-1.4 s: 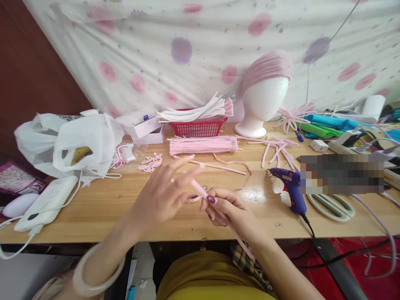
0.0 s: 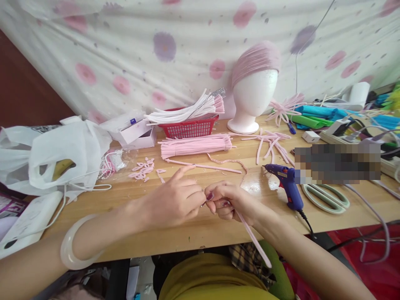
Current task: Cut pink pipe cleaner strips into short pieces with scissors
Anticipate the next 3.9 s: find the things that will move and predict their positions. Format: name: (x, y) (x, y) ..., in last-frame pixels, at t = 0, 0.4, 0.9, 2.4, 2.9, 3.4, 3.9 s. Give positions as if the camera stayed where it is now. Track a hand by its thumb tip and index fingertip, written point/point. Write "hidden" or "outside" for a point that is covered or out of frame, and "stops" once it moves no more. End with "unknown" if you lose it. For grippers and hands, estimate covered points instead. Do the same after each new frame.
pink pipe cleaner: (240, 217) (206, 197) (244, 211) (246, 217) (209, 208) (207, 184) (205, 179)
left hand: (199, 198)/(194, 211) (205, 200)/(201, 207) (207, 196)/(203, 199) (207, 199)/(203, 209) (207, 211)/(205, 215) (204, 183)/(206, 185) (203, 180)/(206, 184)
right hand: (211, 199)/(215, 209) (212, 204)/(214, 215) (216, 197)/(220, 204) (216, 199)/(220, 207) (217, 217)/(217, 227) (215, 189)/(215, 202) (216, 187)/(218, 199)

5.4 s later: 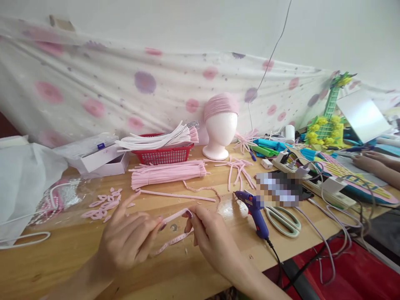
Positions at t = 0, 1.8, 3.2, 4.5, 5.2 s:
pink pipe cleaner: (180, 214) (178, 223) (176, 235) (231, 251) (214, 244)
pink patterned ribbon: (218, 206) (218, 206) (212, 219) (217, 226) (217, 223)
left hand: (156, 222)/(160, 228) (139, 228)/(146, 229) (140, 245)/(137, 250) (232, 193)/(218, 199) (141, 231)/(140, 233)
right hand: (191, 215)/(188, 228) (203, 268)/(181, 245) (179, 237)/(181, 243) (183, 227)/(184, 235) (170, 228)/(170, 236)

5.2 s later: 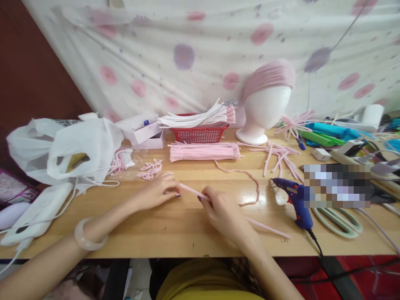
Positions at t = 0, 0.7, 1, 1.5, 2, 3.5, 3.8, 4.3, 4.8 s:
pink pipe cleaner: (247, 219) (220, 184) (229, 171) (210, 184) (201, 194) (205, 199) (206, 200) (207, 204) (213, 207)
pink patterned ribbon: (251, 203) (259, 190) (229, 203) (259, 193) (259, 203) (259, 204) (259, 204) (260, 202) (263, 201)
left hand: (180, 194)/(179, 196) (190, 175)/(183, 175) (198, 181)/(192, 179) (201, 190)/(199, 188) (202, 195)/(203, 190) (199, 196)/(204, 194) (198, 196)/(203, 194) stops
right hand: (204, 197)/(204, 203) (222, 192)/(230, 202) (231, 181)/(227, 179) (218, 188)/(212, 194) (209, 197)/(209, 207) (210, 202)/(215, 215) (210, 203)/(214, 215) (212, 203)/(208, 201) (219, 204)/(217, 214)

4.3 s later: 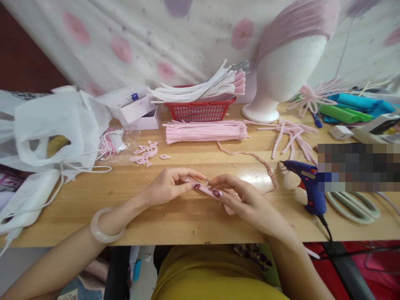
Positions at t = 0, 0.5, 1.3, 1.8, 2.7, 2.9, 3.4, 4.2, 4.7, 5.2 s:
pink pipe cleaner: (209, 192) (216, 194) (222, 198) (215, 193) (208, 190) stops
pink patterned ribbon: (273, 189) (276, 189) (295, 190) (292, 195) (281, 197) stops
left hand: (196, 185)/(204, 180) (197, 184)/(204, 178) (199, 180)/(198, 173) (199, 182)/(199, 174) (198, 185)/(205, 170) (198, 185)/(203, 169) stops
right hand: (215, 191)/(211, 187) (223, 191)/(221, 202) (226, 188)/(218, 182) (210, 195)/(210, 204) (213, 194)/(214, 207) (213, 199)/(214, 209) (217, 196)/(214, 201) (215, 196)/(218, 203) (217, 195)/(220, 203) (216, 194)/(222, 201)

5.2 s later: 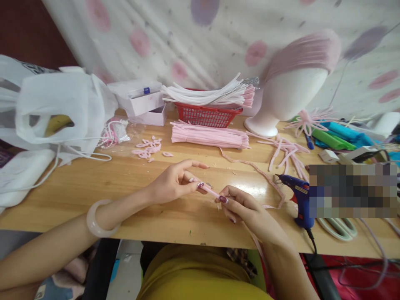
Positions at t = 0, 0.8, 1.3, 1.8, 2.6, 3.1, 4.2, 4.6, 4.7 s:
pink pipe cleaner: (212, 193) (214, 193) (223, 200) (217, 196) (223, 193) (254, 173) (224, 165) (224, 167) (228, 166)
pink patterned ribbon: (280, 205) (278, 205) (274, 202) (274, 203) (280, 210) (229, 188) (272, 200) stops
left hand: (202, 185)/(207, 169) (204, 183)/(204, 166) (205, 183)/(206, 168) (206, 185)/(205, 169) (207, 195)/(223, 172) (182, 152)/(178, 147) (225, 153)/(222, 152) (224, 151)/(219, 154) (225, 151)/(220, 155)
right hand: (219, 196)/(222, 204) (222, 197)/(220, 205) (229, 205)/(224, 207) (225, 202)/(227, 207) (231, 187)/(225, 191) (266, 172)/(255, 174) (223, 174)/(214, 176) (228, 176)/(223, 187) (232, 174)/(227, 187)

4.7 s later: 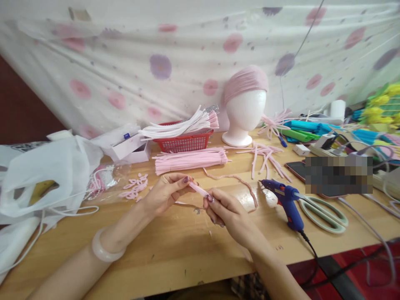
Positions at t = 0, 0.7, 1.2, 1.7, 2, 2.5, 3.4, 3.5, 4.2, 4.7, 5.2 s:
pink pipe cleaner: (201, 191) (239, 249) (245, 255) (242, 253) (243, 265) (248, 259) (250, 251) (250, 254) (206, 215) (200, 215) (245, 279)
left hand: (192, 179)/(192, 182) (196, 203)/(204, 202) (197, 209)/(199, 210) (198, 215)/(197, 215) (198, 217)/(195, 228) (198, 223)/(195, 230) (203, 223)/(203, 227) (204, 226)/(203, 230) (204, 219)/(205, 227) (198, 216)/(201, 222) (205, 220)/(199, 234)
right hand: (206, 197)/(205, 211) (207, 206)/(209, 222) (208, 213)/(208, 227) (211, 219)/(214, 228) (209, 222)/(214, 236) (210, 227)/(213, 237) (218, 226)/(223, 236) (220, 227)/(225, 236) (215, 221)/(213, 233) (210, 221)/(206, 233) (208, 233)/(214, 256)

